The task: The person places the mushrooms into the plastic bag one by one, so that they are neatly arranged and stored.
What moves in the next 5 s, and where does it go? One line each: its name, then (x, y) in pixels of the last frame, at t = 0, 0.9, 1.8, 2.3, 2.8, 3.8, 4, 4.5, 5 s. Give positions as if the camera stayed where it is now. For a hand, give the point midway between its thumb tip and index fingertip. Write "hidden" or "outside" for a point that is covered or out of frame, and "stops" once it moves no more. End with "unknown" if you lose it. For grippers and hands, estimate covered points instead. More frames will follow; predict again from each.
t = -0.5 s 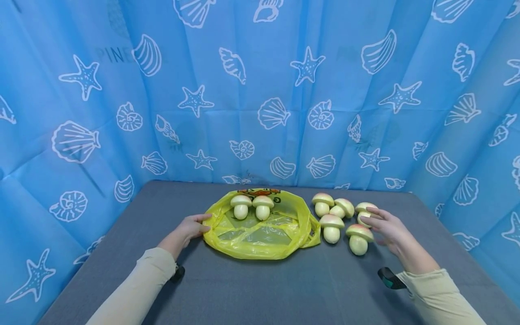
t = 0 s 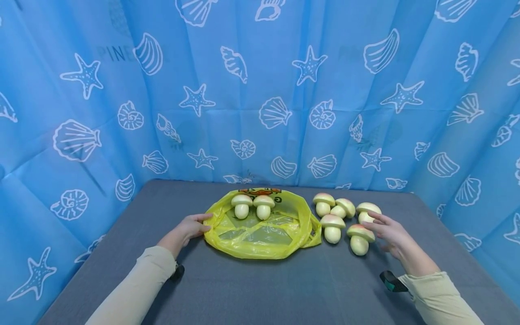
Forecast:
pale toy mushroom: (360, 239) (360, 239) (359, 239) (359, 233) (358, 226) (344, 215) (341, 215) (332, 212) (322, 209)
right hand: (371, 216) (364, 225) (362, 228) (363, 225) (362, 218) (346, 212) (344, 211) (335, 207) (325, 207)

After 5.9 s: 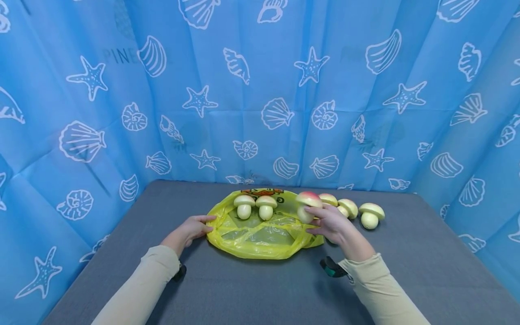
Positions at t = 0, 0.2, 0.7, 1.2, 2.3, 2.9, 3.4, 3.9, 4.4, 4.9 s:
pale toy mushroom: (308, 206) (305, 206) (296, 206) (290, 207) stops
right hand: (308, 207) (306, 207) (297, 209) (292, 210) (290, 213) (289, 216) (291, 219) (294, 222) (288, 219) (288, 221)

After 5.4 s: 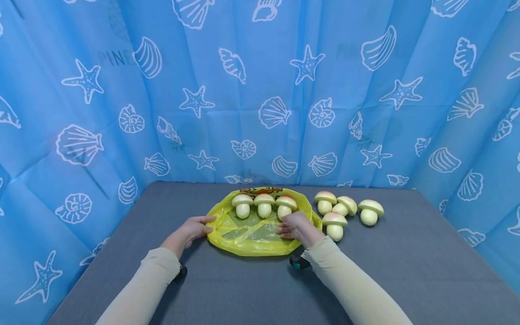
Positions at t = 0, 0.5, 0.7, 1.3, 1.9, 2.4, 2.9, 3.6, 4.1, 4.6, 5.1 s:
right hand: (289, 219) (301, 213) (306, 212) (325, 208) (334, 209) (338, 213) (339, 216) (339, 219) (338, 219) (343, 219) (342, 216)

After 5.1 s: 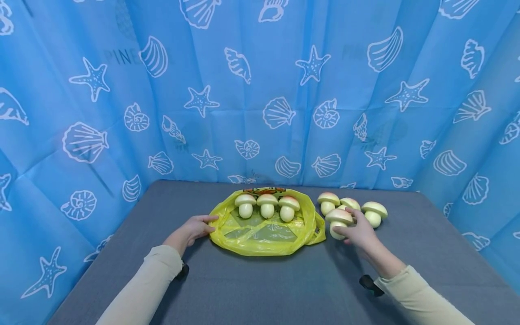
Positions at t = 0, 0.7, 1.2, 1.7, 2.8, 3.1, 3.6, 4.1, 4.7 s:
pale toy mushroom: (338, 223) (328, 216) (319, 212) (309, 211) (284, 214) (277, 218) (267, 221) (259, 223) (248, 225)
right hand: (346, 217) (338, 212) (328, 208) (318, 206) (292, 211) (286, 214) (276, 216) (267, 219) (256, 221)

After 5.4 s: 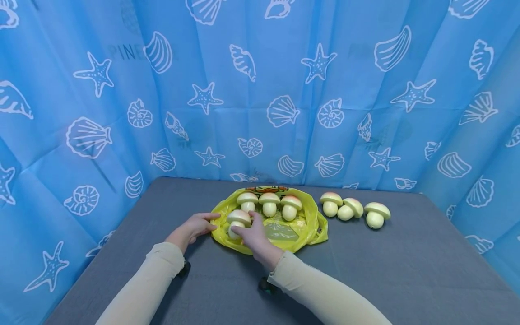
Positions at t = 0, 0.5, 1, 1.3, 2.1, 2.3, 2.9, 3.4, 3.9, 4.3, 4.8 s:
right hand: (246, 219) (241, 220) (244, 222) (241, 220) (248, 218) (251, 217) (273, 211) (289, 209) (303, 206) (311, 203) (323, 202)

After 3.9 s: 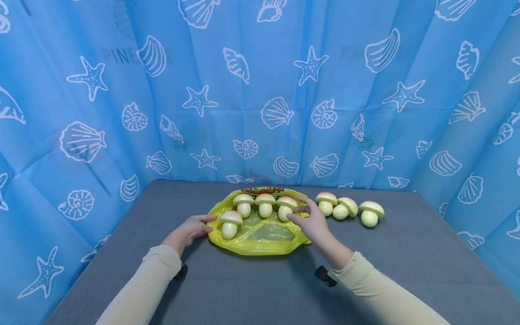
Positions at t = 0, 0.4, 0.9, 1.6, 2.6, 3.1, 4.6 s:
right hand: (298, 206) (306, 203) (318, 201) (335, 200) (356, 200) (364, 201) (377, 208)

